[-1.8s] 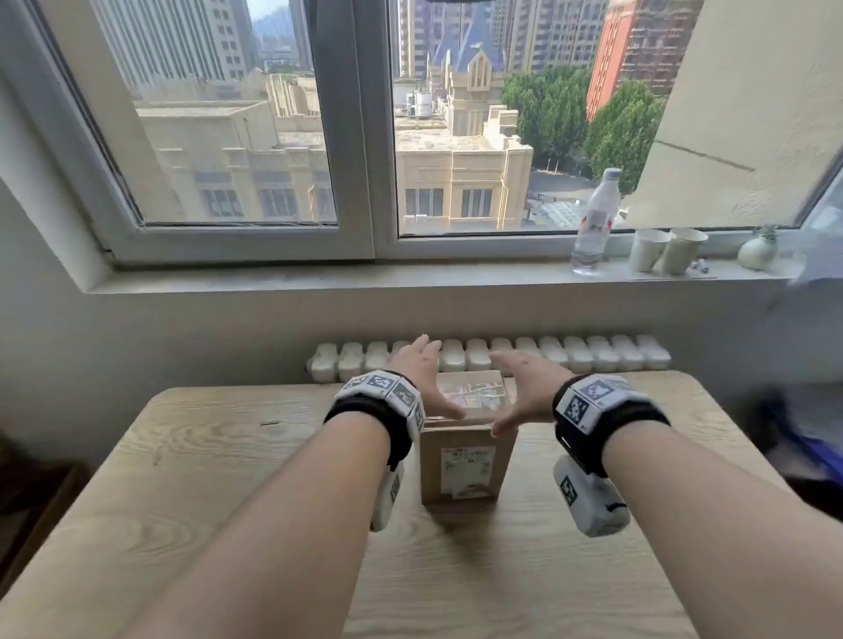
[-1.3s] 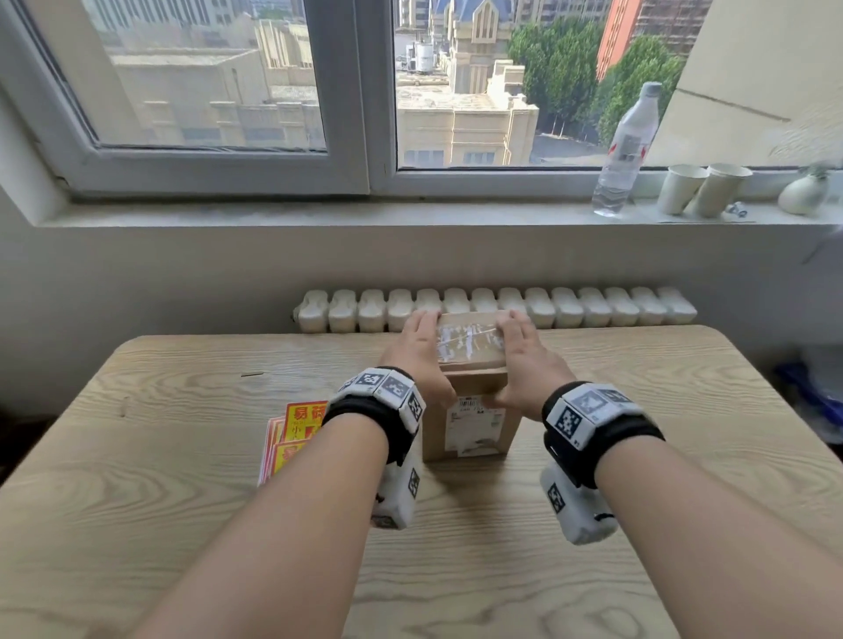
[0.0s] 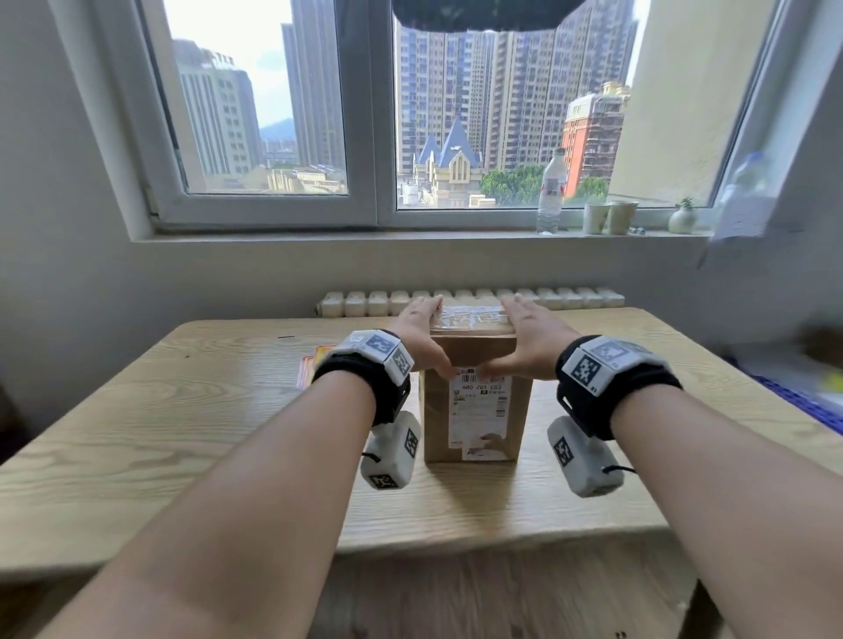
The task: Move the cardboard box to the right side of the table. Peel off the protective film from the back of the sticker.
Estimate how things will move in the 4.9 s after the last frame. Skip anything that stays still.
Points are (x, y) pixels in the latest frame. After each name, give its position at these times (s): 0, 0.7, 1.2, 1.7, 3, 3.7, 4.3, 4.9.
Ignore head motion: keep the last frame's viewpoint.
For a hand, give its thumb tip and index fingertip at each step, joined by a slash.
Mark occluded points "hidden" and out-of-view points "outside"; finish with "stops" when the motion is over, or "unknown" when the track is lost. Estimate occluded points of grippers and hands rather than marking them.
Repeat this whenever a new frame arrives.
brown cardboard box: (474, 382) (473, 365) stops
yellow and red fragile sticker: hidden (327, 388) (323, 385) (313, 358) (354, 323) (349, 344) (359, 369) (380, 372)
white sticker backing film: hidden hidden hidden hidden hidden (344, 345) (354, 375) (358, 375)
left hand: (451, 376)/(436, 295) (295, 391)/(300, 379) (296, 389)/(298, 396) (293, 352)/(301, 364) (363, 320)/(371, 328) (321, 317)/(326, 319) (346, 333)/(353, 330) (335, 342)/(332, 343)
right hand: (472, 372)/(501, 297) (335, 388)/(343, 378) (349, 395)/(348, 398) (336, 350)/(324, 357) (370, 321)/(369, 329) (346, 356)/(349, 313) (351, 326)/(346, 332) (358, 326)/(355, 334)

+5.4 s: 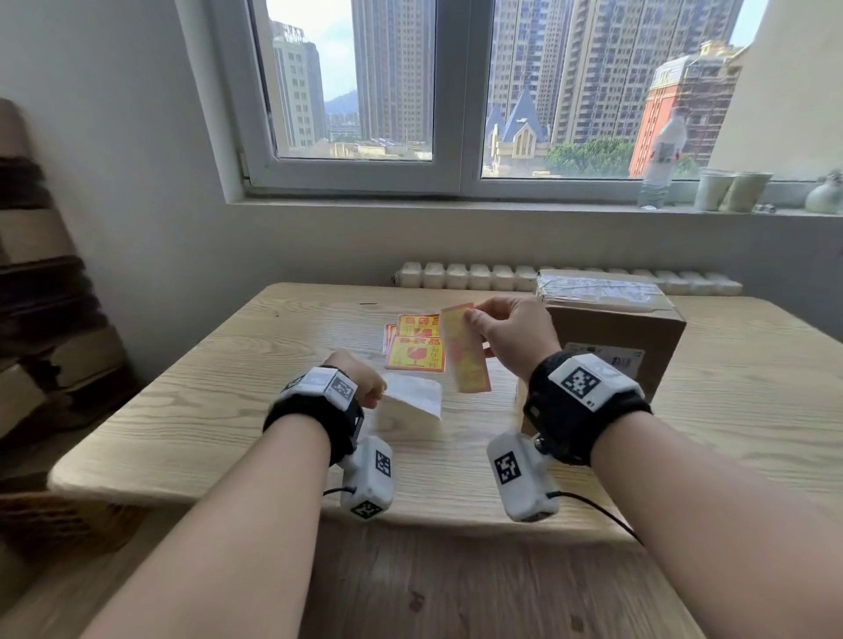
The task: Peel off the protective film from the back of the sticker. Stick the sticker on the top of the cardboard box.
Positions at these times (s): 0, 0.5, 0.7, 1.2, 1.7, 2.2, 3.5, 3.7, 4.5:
yellow and red fragile sticker: (465, 349) (462, 348) (470, 345) (485, 261) (612, 254) (611, 271) (602, 282) (599, 278) (591, 294)
white sticker backing film: (411, 394) (428, 394) (428, 394) hidden hidden hidden hidden hidden hidden
left hand: (379, 390)/(383, 394) (432, 299)/(430, 339) (444, 318)/(434, 337) (451, 268)/(443, 263) (577, 273)/(562, 264) (590, 290)/(569, 277) (591, 271)/(531, 267) (618, 297)/(531, 265) (557, 275)/(590, 265)
right hand: (466, 310)/(466, 322) (454, 311)/(454, 314) (448, 316)/(451, 318) (520, 280)/(519, 277) (633, 275)/(641, 267) (630, 292)/(636, 284) (615, 299)/(631, 272) (604, 308)/(620, 254) (617, 278)/(598, 264)

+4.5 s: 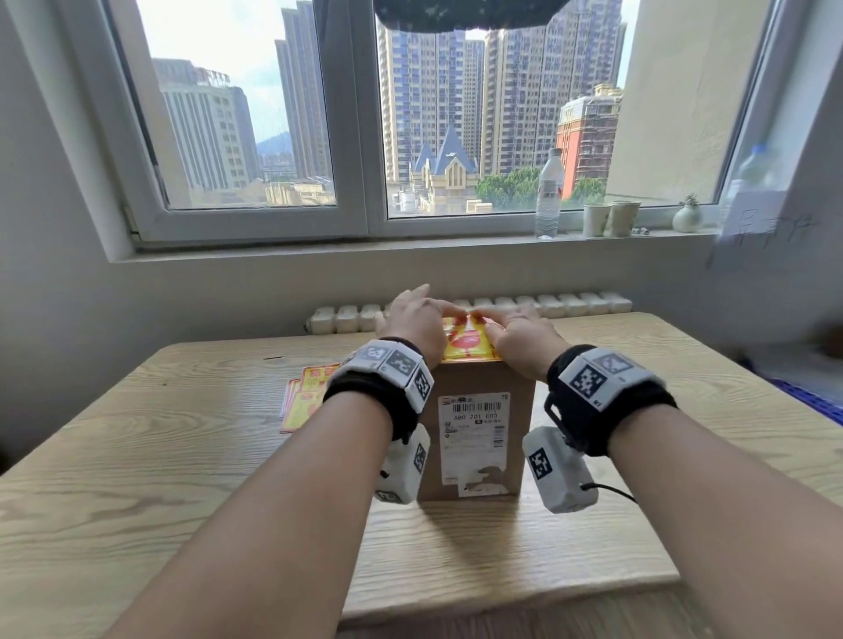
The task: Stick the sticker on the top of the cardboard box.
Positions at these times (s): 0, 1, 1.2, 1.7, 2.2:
brown cardboard box: (474, 411) (474, 411) (474, 411) (459, 356) (443, 317)
yellow and red fragile sticker: (465, 339) (465, 337) (465, 337) (453, 295) (442, 281)
left hand: (432, 322)/(465, 309) (410, 329)/(411, 335) (392, 349)/(410, 359) (402, 322)/(414, 328) (403, 298)/(414, 304)
right hand: (486, 321)/(472, 307) (507, 299)/(511, 312) (532, 320)/(512, 358) (506, 285)/(488, 323) (488, 273)/(484, 298)

